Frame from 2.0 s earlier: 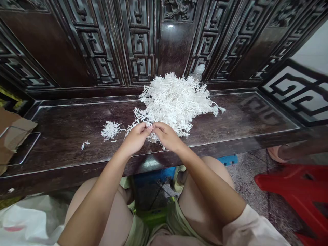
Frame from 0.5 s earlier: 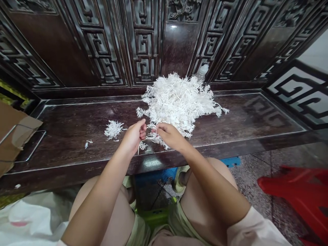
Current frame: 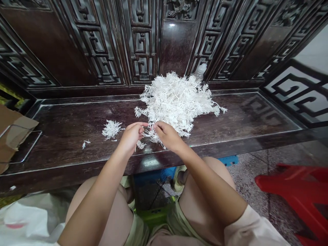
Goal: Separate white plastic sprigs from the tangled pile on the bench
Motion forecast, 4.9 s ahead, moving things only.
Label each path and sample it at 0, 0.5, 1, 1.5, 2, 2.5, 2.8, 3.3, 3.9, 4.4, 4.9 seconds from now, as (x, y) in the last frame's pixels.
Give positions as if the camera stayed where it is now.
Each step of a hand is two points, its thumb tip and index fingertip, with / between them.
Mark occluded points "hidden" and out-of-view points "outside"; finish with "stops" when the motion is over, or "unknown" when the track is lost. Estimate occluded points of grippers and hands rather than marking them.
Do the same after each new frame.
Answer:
white plastic branch with sprigs: (151, 137) (154, 137) (152, 139) (146, 144) (149, 144) (151, 139) (155, 139) (156, 139) (154, 139) (152, 140) (152, 145)
bunch of small white plastic sprigs: (140, 131) (134, 130) (126, 128) (141, 133) (138, 131) (135, 129) (141, 132) hidden hidden hidden hidden
left hand: (145, 126)/(149, 125) (153, 130)/(152, 132) (137, 119)/(133, 124) (146, 125)/(148, 126) (156, 124)/(156, 134) (137, 120)/(139, 123) (142, 123)/(142, 126) (156, 124)/(155, 131) (150, 123)/(150, 129) (150, 124)/(147, 137) (152, 123)/(148, 134)
right hand: (154, 126)/(154, 132) (155, 125)/(158, 133) (159, 121)/(160, 128) (153, 128)/(156, 136) (154, 129)/(156, 136) (160, 124)/(158, 128) (159, 123)/(157, 128) (158, 123)/(157, 126) (154, 127)/(155, 129) (157, 126)/(156, 131) (157, 128)/(162, 134)

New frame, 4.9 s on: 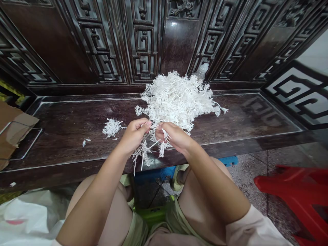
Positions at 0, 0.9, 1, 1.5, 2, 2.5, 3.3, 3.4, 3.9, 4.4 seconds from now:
bunch of small white plastic sprigs: hidden (139, 129) (140, 131) (131, 127) (108, 125) hidden hidden hidden hidden hidden
left hand: (153, 122)/(149, 132) (142, 120)/(141, 124) (142, 121)/(142, 124) (132, 115)/(133, 120) (111, 118)/(113, 119) (138, 119)/(142, 121) (153, 130)/(153, 124) (154, 135)/(155, 125) (154, 130)/(151, 130) (153, 127)/(151, 131)
right hand: (158, 127)/(163, 133) (157, 127)/(158, 131) (157, 128)/(158, 131) (161, 125)/(163, 130) (160, 124)/(162, 130) (155, 129)/(157, 133) (153, 128)/(152, 130) (153, 127)/(153, 130) (151, 130)/(152, 133) (153, 130)/(152, 135)

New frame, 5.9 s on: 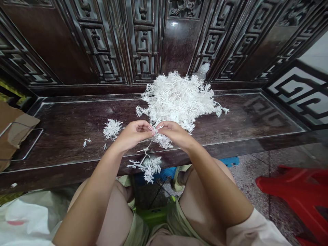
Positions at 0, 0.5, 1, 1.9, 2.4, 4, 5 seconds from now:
white plastic branch with sprigs: (152, 146) (152, 147) (155, 149) (154, 145) (154, 147) (156, 146) (155, 139)
bunch of small white plastic sprigs: hidden hidden hidden (132, 118) (145, 130) (150, 132) hidden
left hand: (156, 134)/(154, 131) (153, 130)/(153, 134) (156, 130)/(153, 133) (134, 120)/(133, 120) (148, 124)/(150, 126) (160, 132)/(156, 137) unknown
right hand: (157, 130)/(156, 131) (155, 131)/(155, 134) (159, 131)/(166, 136) (162, 127)/(162, 132) (157, 133)/(156, 137) (158, 131)/(159, 136) (170, 119)/(169, 121)

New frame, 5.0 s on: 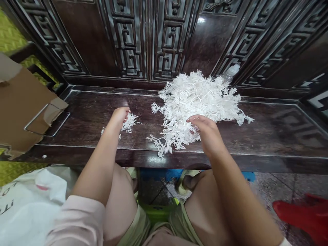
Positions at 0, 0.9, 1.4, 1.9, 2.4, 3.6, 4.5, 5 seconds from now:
single white plastic sprig: (120, 137) (119, 137) (132, 111) hidden hidden hidden hidden hidden
right hand: (190, 119)/(189, 121) (187, 118)/(185, 122) (180, 121)/(178, 124) (181, 120)/(179, 121) (175, 123)/(175, 126) (177, 122)/(176, 127) (173, 125)/(172, 128) (173, 125)/(172, 126)

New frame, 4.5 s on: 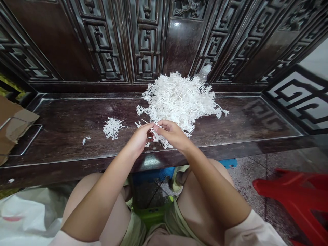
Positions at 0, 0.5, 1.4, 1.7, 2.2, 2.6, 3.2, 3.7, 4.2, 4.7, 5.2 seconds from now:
bunch of small white plastic sprigs: (140, 124) (141, 124) (142, 124) (139, 125) (147, 128) (143, 126) (149, 131) (151, 134) (147, 125) (147, 125) (143, 126)
left hand: (154, 123)/(155, 127) (156, 124)/(156, 125) (160, 124)/(155, 132) (161, 127)/(157, 134) (147, 121)/(149, 126) (161, 123)/(158, 133) (158, 124)/(150, 132) (153, 125)/(156, 129) (161, 125)/(157, 133) (158, 127)/(158, 132) (160, 127)/(160, 131)
right hand: (154, 127)/(155, 130) (155, 127)/(155, 128) (157, 125)/(157, 127) (158, 128)/(161, 133) (162, 122)/(162, 127) (159, 125)/(160, 127) (166, 121)/(168, 129) (159, 123)/(158, 125) (159, 122)/(160, 127) (160, 126)/(164, 133) (160, 124)/(163, 130)

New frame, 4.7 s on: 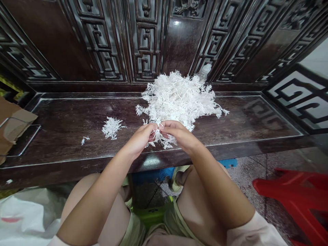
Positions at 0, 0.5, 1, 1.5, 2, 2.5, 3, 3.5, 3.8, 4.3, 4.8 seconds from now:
bunch of small white plastic sprigs: (146, 125) (142, 126) (142, 128) (146, 125) (147, 126) (149, 128) (147, 125) (149, 125) (144, 127) (150, 133) (149, 126)
left hand: (157, 127)/(157, 132) (159, 127)/(159, 131) (141, 121)/(146, 122) (156, 122)/(156, 128) (161, 128)/(158, 132) (157, 126)/(157, 130) (159, 129)/(161, 130) (159, 130)/(157, 136) (148, 124)/(148, 128) (151, 123)/(151, 127) (161, 124)/(162, 132)
right hand: (159, 126)/(163, 133) (159, 124)/(162, 130) (161, 120)/(164, 126) (159, 122)/(160, 125) (159, 122)/(160, 126) (159, 124)/(160, 125) (161, 126)/(161, 129) (159, 129)/(161, 133) (163, 123)/(165, 129) (159, 125)/(160, 126) (160, 125)/(159, 129)

